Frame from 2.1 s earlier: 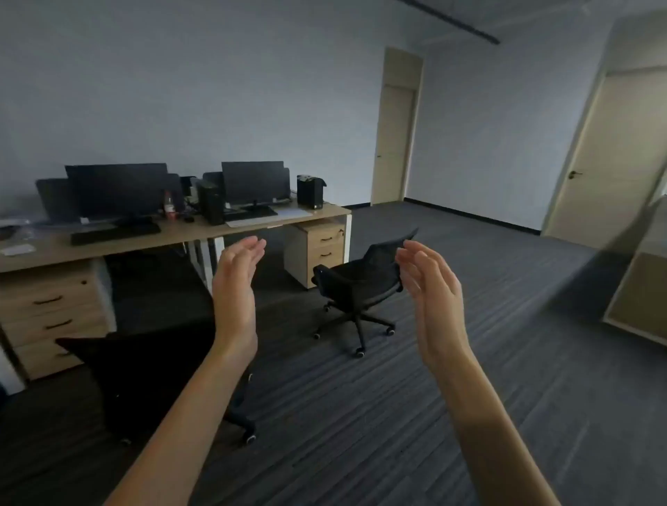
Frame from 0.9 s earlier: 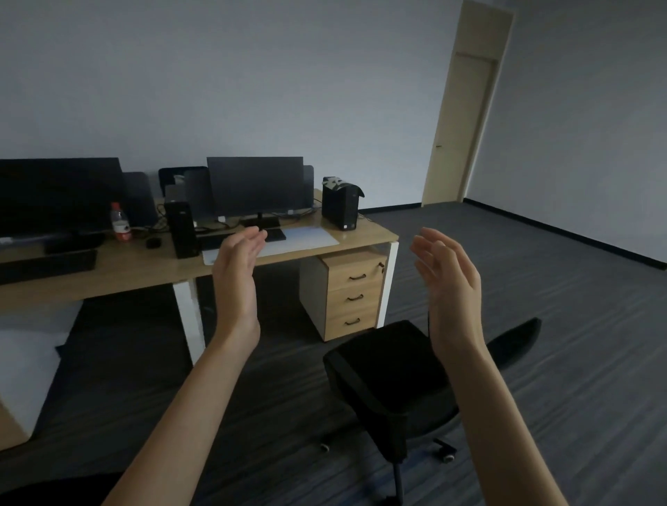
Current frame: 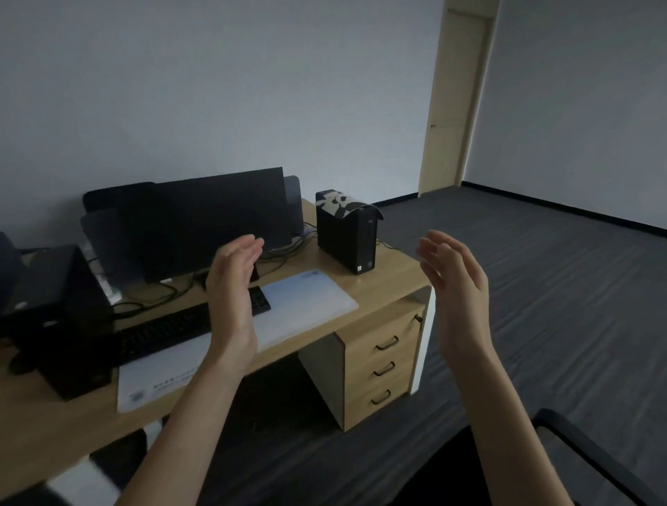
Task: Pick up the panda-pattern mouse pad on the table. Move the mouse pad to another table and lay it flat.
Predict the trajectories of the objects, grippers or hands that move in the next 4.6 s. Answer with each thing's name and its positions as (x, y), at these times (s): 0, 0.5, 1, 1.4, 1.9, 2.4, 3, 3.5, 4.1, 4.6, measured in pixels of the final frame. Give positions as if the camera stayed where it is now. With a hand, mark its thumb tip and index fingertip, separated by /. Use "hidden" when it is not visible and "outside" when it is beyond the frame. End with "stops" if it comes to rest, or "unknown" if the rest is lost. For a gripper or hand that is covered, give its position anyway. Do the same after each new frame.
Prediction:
panda-pattern mouse pad: (343, 203) (343, 203) (343, 203) (343, 203) (343, 203) (351, 202) (344, 180) (288, 201) (123, 281) outside
left hand: (250, 247)/(261, 229) (296, 188)/(303, 177) (324, 178)/(326, 175) (324, 189)/(325, 183) (327, 206)/(329, 201) (326, 204)/(319, 199) (315, 185)/(313, 175) (266, 209)/(256, 196) (73, 318)/(33, 307) outside
right hand: (437, 248)/(426, 230) (390, 179)/(383, 169) (387, 162)/(382, 156) (377, 171)/(372, 168) (367, 200)/(363, 201) (371, 199)/(369, 197) (362, 173)/(361, 169) (298, 185)/(294, 178) (136, 238)/(129, 222) outside

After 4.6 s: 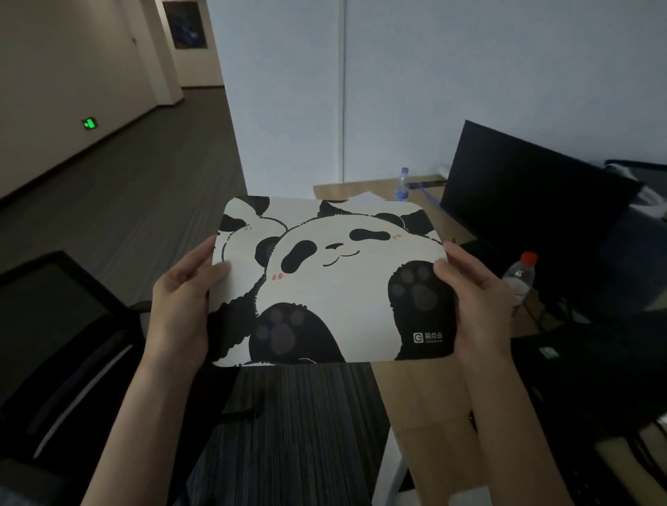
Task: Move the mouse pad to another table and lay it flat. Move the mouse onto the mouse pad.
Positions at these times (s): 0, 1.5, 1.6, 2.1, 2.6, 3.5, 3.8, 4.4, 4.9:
panda-pattern mouse pad: (332, 282) (444, 286) (442, 297) (441, 330) (440, 338) (439, 343) (440, 337) (442, 331) (442, 331)
left hand: (229, 264)/(228, 234) (425, 259)/(436, 252) (424, 271)/(434, 265) (424, 303)/(435, 295) (419, 313)/(439, 305) (442, 321)/(450, 304) (414, 322)/(424, 309) (391, 316)/(395, 319) (478, 322)/(481, 329)
right hand: (432, 262)/(445, 242) (481, 326)/(494, 316) (472, 339)/(486, 330) (469, 377)/(484, 369) (449, 378)/(478, 383) (469, 362)/(500, 377) (445, 372)/(472, 387) (423, 381)/(437, 395) (515, 324)/(535, 324)

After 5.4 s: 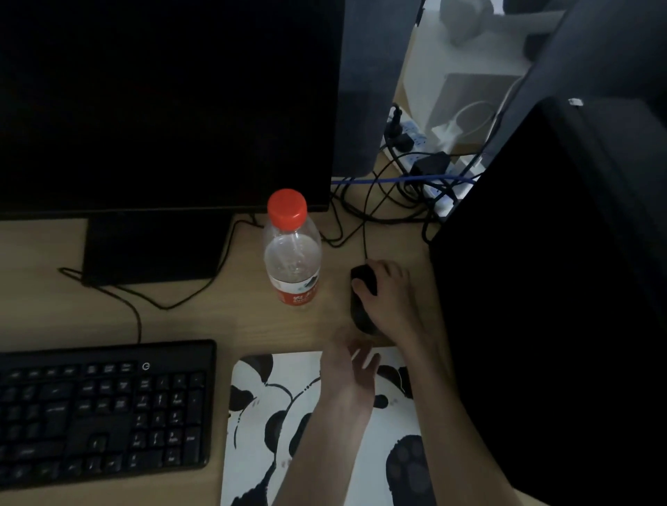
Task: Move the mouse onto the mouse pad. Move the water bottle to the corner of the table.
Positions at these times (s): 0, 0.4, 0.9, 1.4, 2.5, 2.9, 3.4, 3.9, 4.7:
black wired mouse: (366, 297) (368, 314) (344, 422) (340, 440) (332, 441) (332, 441) (332, 441) hidden hidden
water bottle with red cap: (292, 251) (292, 251) (292, 251) (292, 251) (299, 248) (243, 229) hidden hidden hidden
left hand: (356, 332)/(355, 332) (361, 338)/(368, 336) (328, 452)/(339, 439) (331, 474)/(338, 457) (298, 283)/(282, 243) (238, 291)/(209, 224) unknown
right hand: (355, 279)/(365, 261) (361, 281)/(365, 266) (347, 383)/(342, 353) (342, 402)/(334, 373) (291, 290)/(303, 244) (233, 297)/(240, 224) unknown

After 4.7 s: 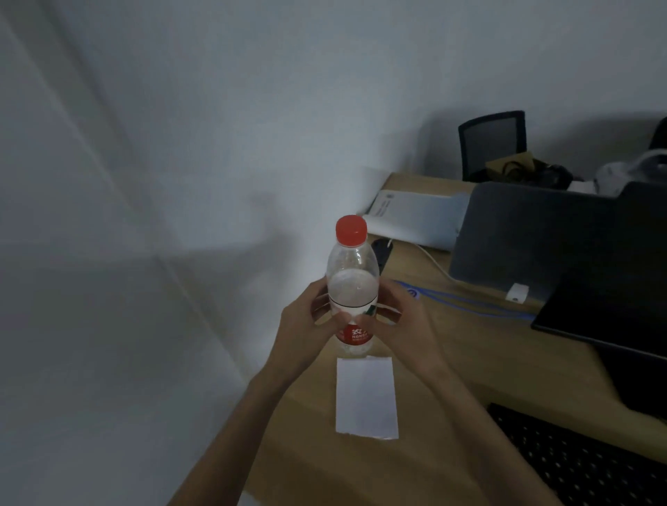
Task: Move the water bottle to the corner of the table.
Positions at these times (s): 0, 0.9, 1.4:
water bottle with red cap: (353, 286) (361, 292) (364, 294)
left hand: (351, 311)/(343, 278) (359, 312)/(355, 291) (360, 315)/(358, 292)
right hand: (349, 318)/(360, 283) (358, 311)/(368, 296) (361, 316)/(369, 298)

